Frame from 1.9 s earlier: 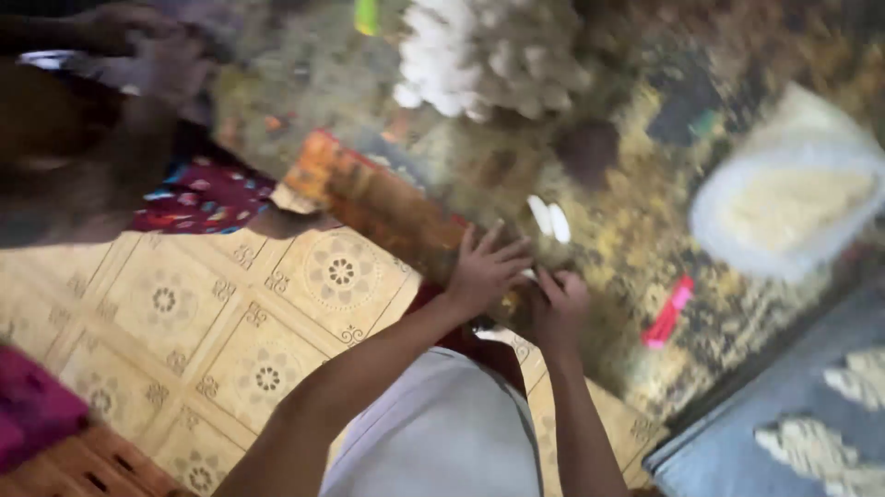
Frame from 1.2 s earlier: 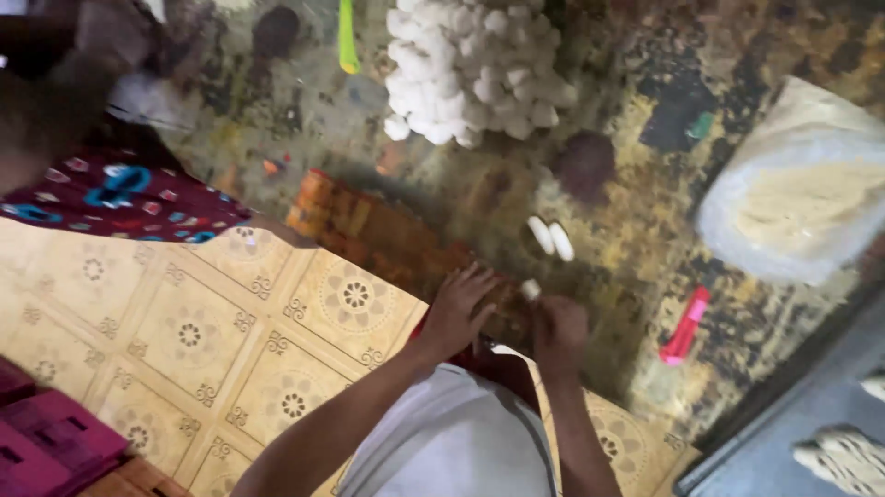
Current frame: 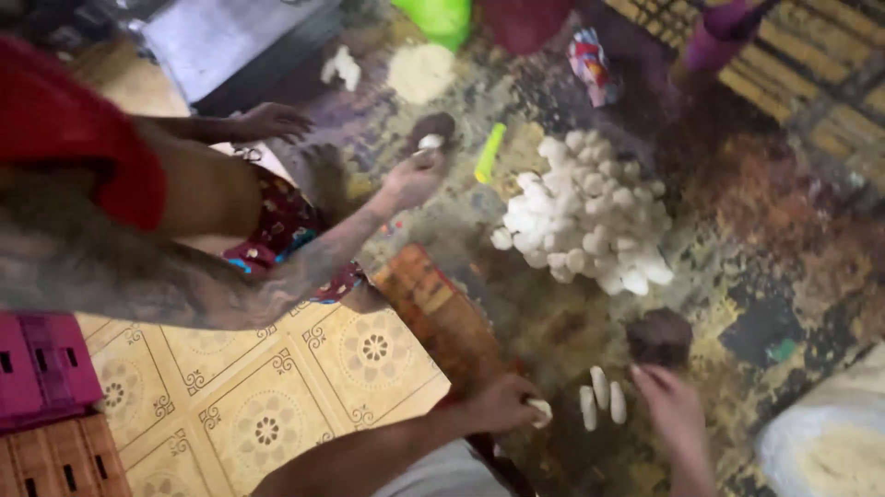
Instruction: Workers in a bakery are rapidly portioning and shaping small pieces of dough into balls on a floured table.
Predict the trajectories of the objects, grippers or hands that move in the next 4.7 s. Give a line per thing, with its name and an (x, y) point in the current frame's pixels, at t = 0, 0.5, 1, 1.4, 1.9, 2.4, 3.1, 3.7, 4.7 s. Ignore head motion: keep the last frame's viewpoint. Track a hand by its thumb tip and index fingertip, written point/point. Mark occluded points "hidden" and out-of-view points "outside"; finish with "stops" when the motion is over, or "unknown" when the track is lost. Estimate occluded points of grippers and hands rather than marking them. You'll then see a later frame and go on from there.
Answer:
small white dough piece: (539, 411) (559, 432) (556, 437) (558, 439) (561, 440) (564, 442) (574, 445) (608, 428) (608, 428)
left hand: (543, 418)/(540, 413) (565, 446)/(554, 445) (547, 463)/(542, 453) (547, 448)/(560, 439) (550, 454)/(557, 442) (555, 475)/(567, 453) (578, 447)/(597, 428) (592, 267)/(598, 253) (548, 417)/(546, 418)
right hand: (636, 372)/(637, 370) (546, 463)/(563, 441) (559, 453)/(566, 445) (552, 452)/(569, 433) (558, 461)/(572, 447) (561, 450)/(570, 440) (576, 463)/(578, 463) (639, 450)/(647, 444) (629, 397)/(629, 395)

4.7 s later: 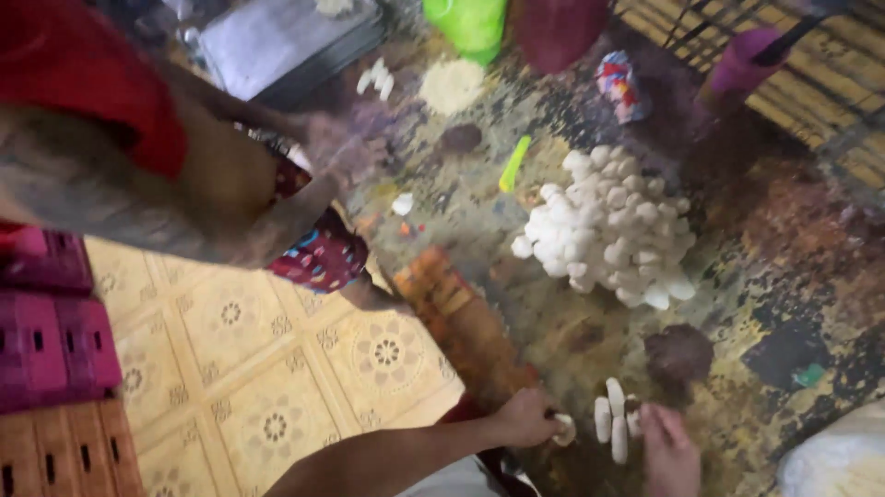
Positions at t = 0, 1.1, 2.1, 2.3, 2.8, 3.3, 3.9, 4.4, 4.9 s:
small white dough piece: (563, 429) (562, 448) (569, 448) (562, 453) (563, 457) (551, 457) (590, 439) stops
left hand: (562, 426)/(559, 427) (547, 461)/(563, 449) (562, 455)/(574, 441) (556, 460)/(566, 443) (557, 467)/(577, 450) (559, 471)/(570, 455) (578, 313)/(587, 306) (559, 340)/(563, 319) (546, 400)/(545, 394)
right hand: (646, 411)/(645, 409) (564, 463)/(569, 456) (566, 463)/(582, 446) (560, 474)/(579, 445) (569, 486)/(574, 458) (560, 475)/(567, 465) (613, 475)/(620, 470) (657, 359)/(675, 347) (617, 372)/(608, 376)

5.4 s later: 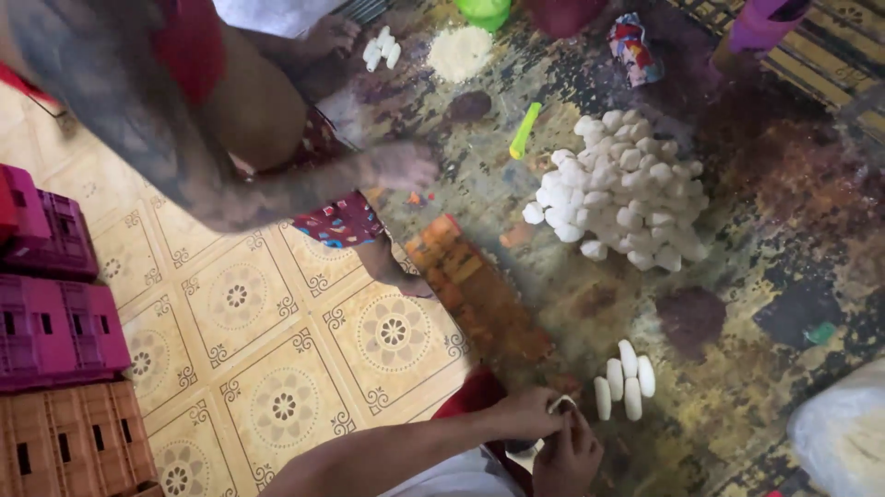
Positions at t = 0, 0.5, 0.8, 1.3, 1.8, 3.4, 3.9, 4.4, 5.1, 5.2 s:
red box cutter: (773, 493) (773, 493) (773, 493) (773, 493) (773, 493) outside (692, 489) (642, 465) (618, 468) (626, 456)
small white dough piece: (561, 405) (561, 406) (559, 406) (557, 405) (552, 420) (613, 423) stops
left hand: (569, 415)/(558, 424) (551, 409)/(560, 410) (538, 414)/(564, 402) (552, 410)/(563, 394) (552, 426)/(573, 406) (620, 402)/(644, 396) (634, 394)/(649, 373) (626, 407)/(650, 379) (620, 388)/(647, 375) (624, 401)/(621, 392)
right hand: (563, 434)/(563, 411) (558, 428)/(572, 399) (555, 420)/(565, 417) (560, 418)/(565, 400) (549, 436)/(564, 414) (677, 456)/(674, 462) unknown

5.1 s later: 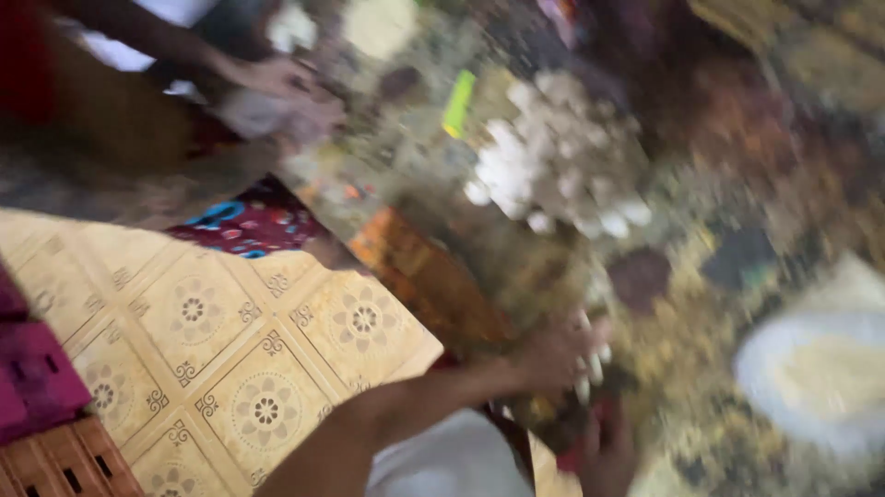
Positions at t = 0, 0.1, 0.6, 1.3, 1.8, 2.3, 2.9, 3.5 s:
red box cutter: (586, 439) (596, 425) (621, 404) (625, 406) (618, 409) (592, 446) (577, 444) (586, 435)
left hand: (582, 360)/(605, 344) (588, 370)/(584, 361) (602, 374)/(617, 348) (599, 363)/(615, 343) (596, 361)/(614, 343) (589, 364)/(603, 347) (578, 360)/(596, 342) (580, 350)/(596, 336)
right hand: (594, 420)/(614, 397) (596, 420)/(623, 393) (589, 397)/(610, 367) (584, 401)/(604, 366) (583, 391)/(608, 360) (560, 429)/(581, 395) (544, 432)/(561, 399) (558, 426)/(570, 391)

